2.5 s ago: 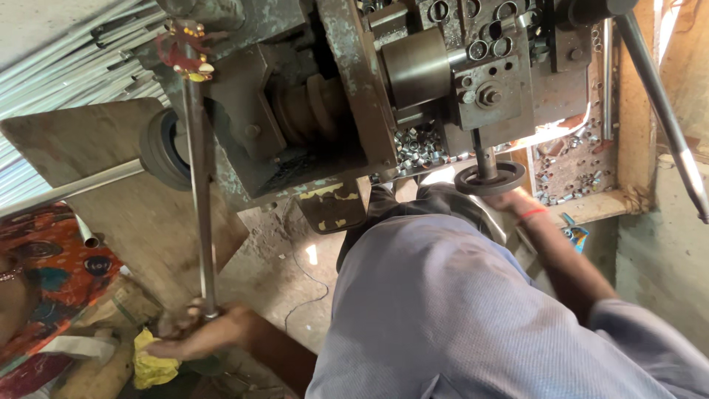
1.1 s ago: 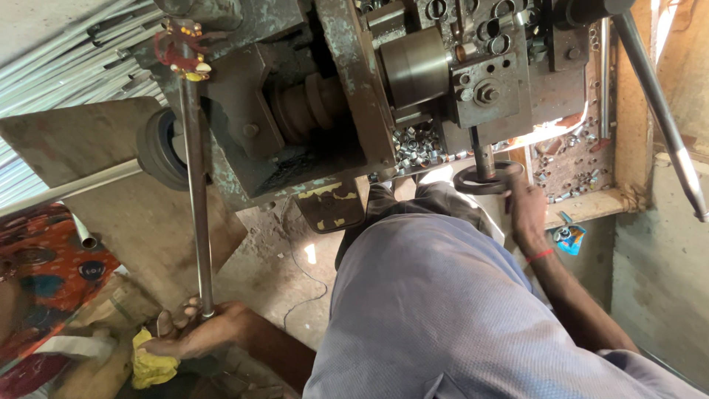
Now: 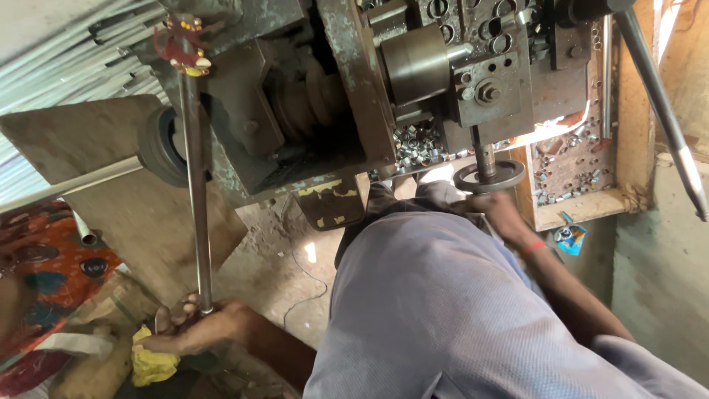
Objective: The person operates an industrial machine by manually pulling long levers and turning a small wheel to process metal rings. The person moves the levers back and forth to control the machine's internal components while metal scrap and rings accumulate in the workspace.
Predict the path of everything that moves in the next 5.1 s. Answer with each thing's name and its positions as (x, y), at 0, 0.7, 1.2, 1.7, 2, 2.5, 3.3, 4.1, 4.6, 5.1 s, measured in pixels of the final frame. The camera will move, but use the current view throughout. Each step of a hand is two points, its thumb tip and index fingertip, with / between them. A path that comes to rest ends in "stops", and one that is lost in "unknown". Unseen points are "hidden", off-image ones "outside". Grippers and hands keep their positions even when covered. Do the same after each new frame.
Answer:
left hand: (137, 345)/(164, 312) (143, 343)/(166, 310) (143, 342)/(167, 310) (140, 342)/(163, 312) (155, 344)/(178, 313) (141, 344)/(165, 311) (142, 343)/(167, 309) (140, 341)/(164, 311) (149, 343)/(174, 313) (140, 344)/(164, 311)
right hand: (475, 192)/(460, 196) (547, 150)/(507, 170) (545, 150)/(512, 164) (498, 176)/(484, 176) (467, 181)/(465, 177) (491, 180)/(482, 182) (545, 147)/(513, 167) (500, 174)/(490, 186) (473, 181)/(469, 178) (467, 189)/(464, 192)

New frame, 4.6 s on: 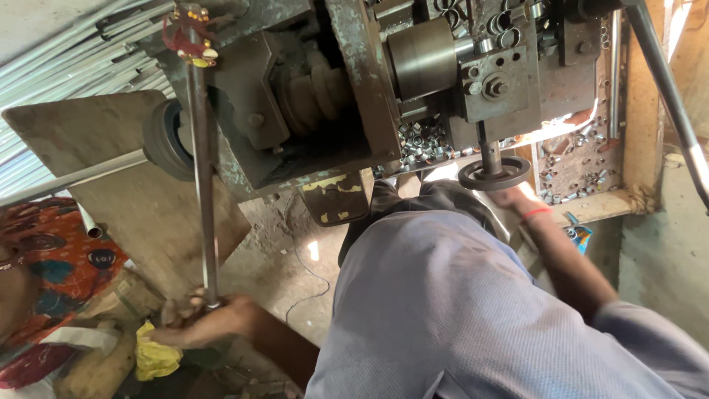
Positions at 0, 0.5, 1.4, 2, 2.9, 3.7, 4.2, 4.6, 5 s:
right hand: (477, 180)/(474, 177) (471, 188)/(468, 191) (506, 162)/(496, 191) (471, 199)/(465, 195) (485, 173)/(479, 189) (557, 146)/(528, 183) (503, 168)/(491, 165) (471, 169)/(462, 168) (494, 176)/(481, 179)

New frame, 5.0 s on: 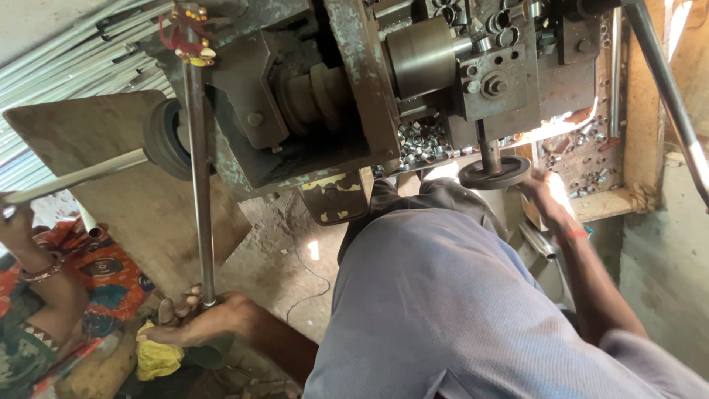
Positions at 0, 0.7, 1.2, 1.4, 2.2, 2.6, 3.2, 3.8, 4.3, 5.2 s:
left hand: (143, 338)/(168, 307) (145, 338)/(170, 309) (144, 336)/(170, 307) (143, 334)/(169, 307) (144, 336)/(168, 306) (146, 334)/(172, 306) (149, 337)/(173, 307) (150, 334)/(175, 304) (155, 333)/(188, 311) (147, 335)/(173, 306)
right hand: (494, 175)/(481, 178) (555, 145)/(511, 167) (491, 168)/(486, 183) (468, 168)/(466, 176) (471, 188)/(463, 190) (472, 175)/(469, 186) (555, 142)/(520, 144) (466, 174)/(468, 191) (468, 185)/(469, 183) (509, 162)/(497, 185)

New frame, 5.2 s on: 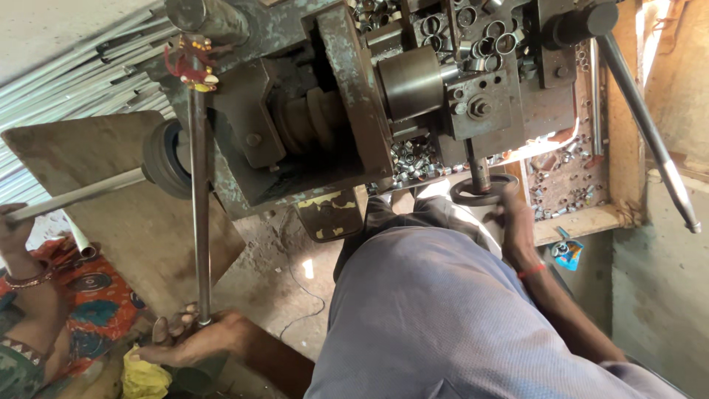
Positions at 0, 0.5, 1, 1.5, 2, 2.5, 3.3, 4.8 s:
right hand: (499, 179)/(488, 201) (540, 159)/(507, 181) (462, 185)/(461, 194) (466, 190)/(455, 182) (480, 189)/(473, 189) (542, 163)/(507, 188) (449, 190)/(455, 202) (540, 160)/(506, 190)

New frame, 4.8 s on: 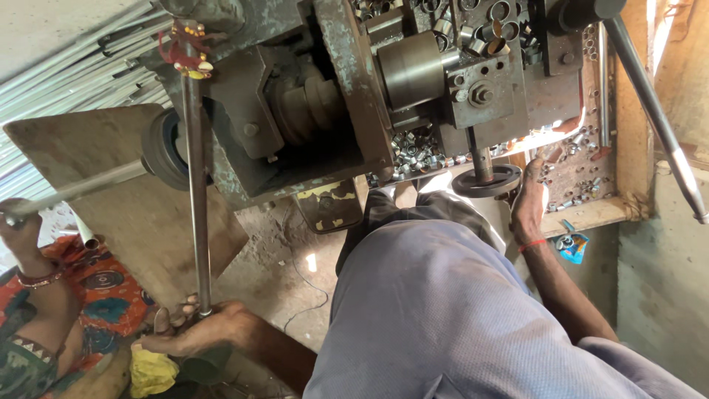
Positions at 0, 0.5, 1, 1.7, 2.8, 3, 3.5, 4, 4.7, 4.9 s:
right hand: (545, 151)/(509, 182) (539, 153)/(515, 189) (494, 178)/(487, 189) (479, 189)/(467, 185) (549, 151)/(523, 186) (477, 180)/(474, 200) (475, 204)/(465, 203) (464, 196)/(460, 199) (546, 155)/(506, 176) (542, 149)/(512, 176)

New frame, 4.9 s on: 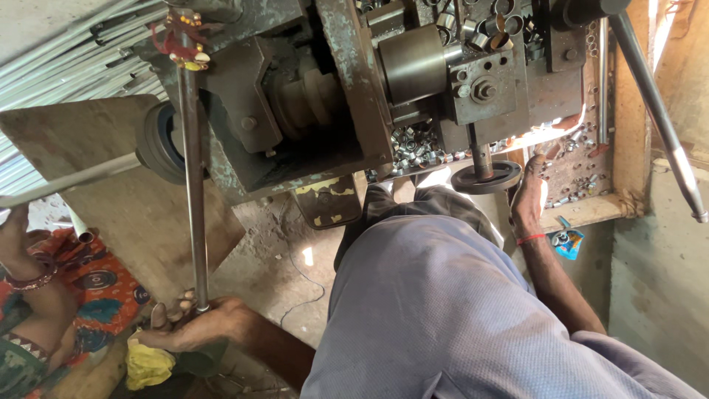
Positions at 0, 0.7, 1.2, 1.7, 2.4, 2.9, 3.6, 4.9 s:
right hand: (541, 146)/(510, 172) (487, 170)/(480, 169) (474, 176)/(471, 173) (465, 189)/(464, 186) (547, 145)/(510, 153) (471, 173)/(466, 181) (453, 196)/(459, 195) (514, 157)/(495, 191)

